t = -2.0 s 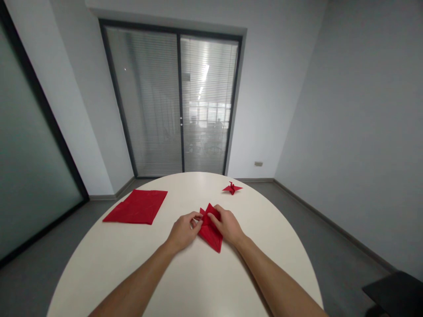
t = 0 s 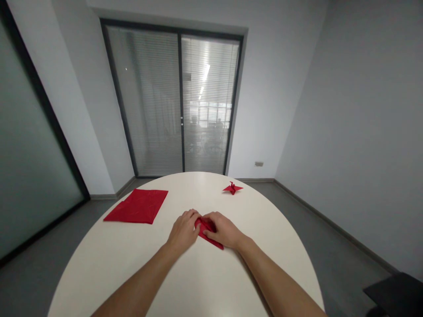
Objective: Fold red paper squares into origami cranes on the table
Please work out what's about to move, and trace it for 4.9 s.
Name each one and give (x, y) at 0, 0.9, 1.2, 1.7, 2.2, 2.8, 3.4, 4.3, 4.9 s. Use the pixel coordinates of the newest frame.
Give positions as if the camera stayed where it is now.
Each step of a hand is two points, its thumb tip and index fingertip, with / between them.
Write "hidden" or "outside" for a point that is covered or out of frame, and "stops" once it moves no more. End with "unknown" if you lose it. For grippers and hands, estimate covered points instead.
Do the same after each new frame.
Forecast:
partly folded red origami paper: (206, 229) (204, 220) (204, 221) (204, 222) (205, 221) (206, 222) (205, 222) (205, 221) (208, 224)
left hand: (197, 223)/(203, 219) (200, 227)/(205, 218) (199, 227)/(204, 222) (199, 227)/(203, 222) (197, 222)/(203, 220) (203, 229)/(204, 226) (199, 222)/(201, 224) (203, 228)/(204, 222) (205, 236)/(206, 221)
right hand: (206, 233)/(202, 221) (208, 226)/(202, 216) (209, 226)/(202, 218) (211, 226)/(202, 221) (213, 222)/(206, 220) (213, 228)/(210, 229) (214, 224)/(208, 223) (216, 230)/(205, 233) (217, 224)/(209, 225)

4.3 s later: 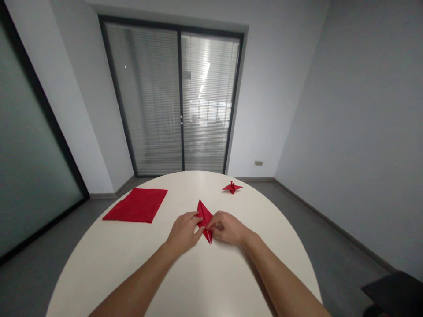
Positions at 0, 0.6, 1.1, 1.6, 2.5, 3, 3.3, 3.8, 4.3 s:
left hand: (203, 227)/(204, 221) (205, 235)/(206, 220) (207, 245)/(209, 221) (207, 232)/(208, 223) (208, 243)/(210, 220) (206, 234)/(212, 223) (206, 232)/(214, 228) (210, 244)/(212, 231) (195, 232)/(210, 223)
right hand: (216, 229)/(205, 232) (216, 223)/(209, 224) (219, 226)/(211, 226) (218, 226)/(211, 228) (218, 225)/(209, 225) (214, 224)/(208, 215) (212, 220)/(210, 219) (214, 221)/(211, 222) (212, 229)/(206, 224)

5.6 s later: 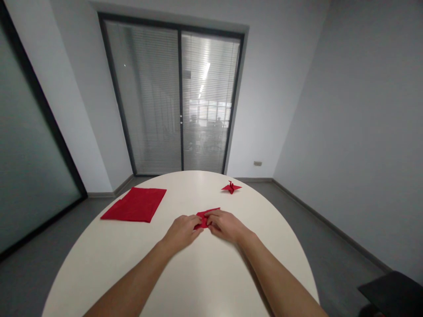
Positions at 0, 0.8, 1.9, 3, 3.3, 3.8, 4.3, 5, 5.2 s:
left hand: (201, 229)/(203, 226) (201, 225)/(203, 224) (197, 220)/(201, 221) (195, 216)/(194, 220) (195, 218)/(194, 215) (199, 223)/(205, 220) (197, 223)/(201, 226) stops
right hand: (211, 226)/(208, 227) (208, 220)/(208, 221) (210, 227)/(206, 223) (211, 216)/(212, 218) (208, 218)/(206, 217) (213, 219)/(206, 215) (212, 224)/(210, 225) (215, 219)/(210, 220) (213, 221)/(208, 220)

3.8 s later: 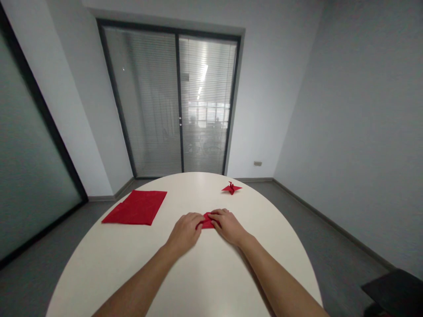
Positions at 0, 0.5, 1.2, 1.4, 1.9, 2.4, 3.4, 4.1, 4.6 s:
right hand: (213, 221)/(207, 217) (213, 225)/(211, 226) (215, 220)/(211, 221) (214, 222)/(209, 221) (210, 229)/(205, 222) (208, 240)/(204, 214) (215, 226)/(207, 224) (212, 225)/(207, 224) (212, 223)/(209, 225)

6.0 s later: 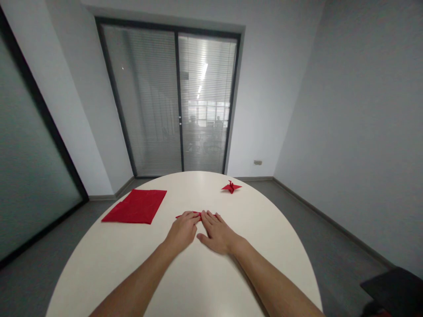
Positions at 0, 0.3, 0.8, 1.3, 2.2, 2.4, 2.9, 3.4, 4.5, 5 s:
partly folded red origami paper: (199, 216) (198, 216) (201, 216) (203, 216) (204, 221) stops
left hand: (194, 225)/(204, 217) (194, 222)/(197, 214) (202, 228)/(202, 214) (201, 230)/(202, 214) (200, 224)/(206, 221) (200, 223)/(204, 222) (200, 224)/(204, 225) (199, 225)/(202, 227) (199, 221)/(200, 223) (198, 222)/(201, 221)
right hand: (199, 236)/(200, 215) (197, 236)/(201, 214) (199, 236)/(202, 213) (218, 221)/(220, 208) (210, 223)/(204, 224) (210, 223)/(206, 224) (211, 223)/(206, 224) (211, 224)/(205, 222) (212, 219)/(206, 218) (214, 219)/(208, 219)

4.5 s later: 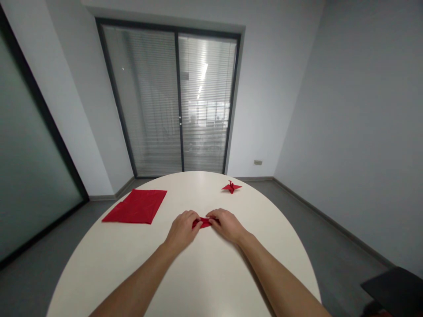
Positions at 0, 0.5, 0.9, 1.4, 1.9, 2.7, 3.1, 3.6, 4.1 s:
left hand: (199, 222)/(200, 223) (198, 222)/(201, 221) (198, 219)/(200, 221) (193, 222)/(196, 219) (191, 225)/(195, 224) (187, 219)/(188, 220) (202, 226)/(204, 218) (199, 221)/(202, 222) (197, 216)/(200, 214)
right hand: (212, 220)/(206, 219) (214, 219)/(208, 220) (215, 219)/(208, 220) (218, 218)/(212, 219) (218, 223)/(214, 224) (217, 222)/(213, 222) (214, 224)/(209, 224) (210, 230)/(207, 222) (211, 224)/(207, 223)

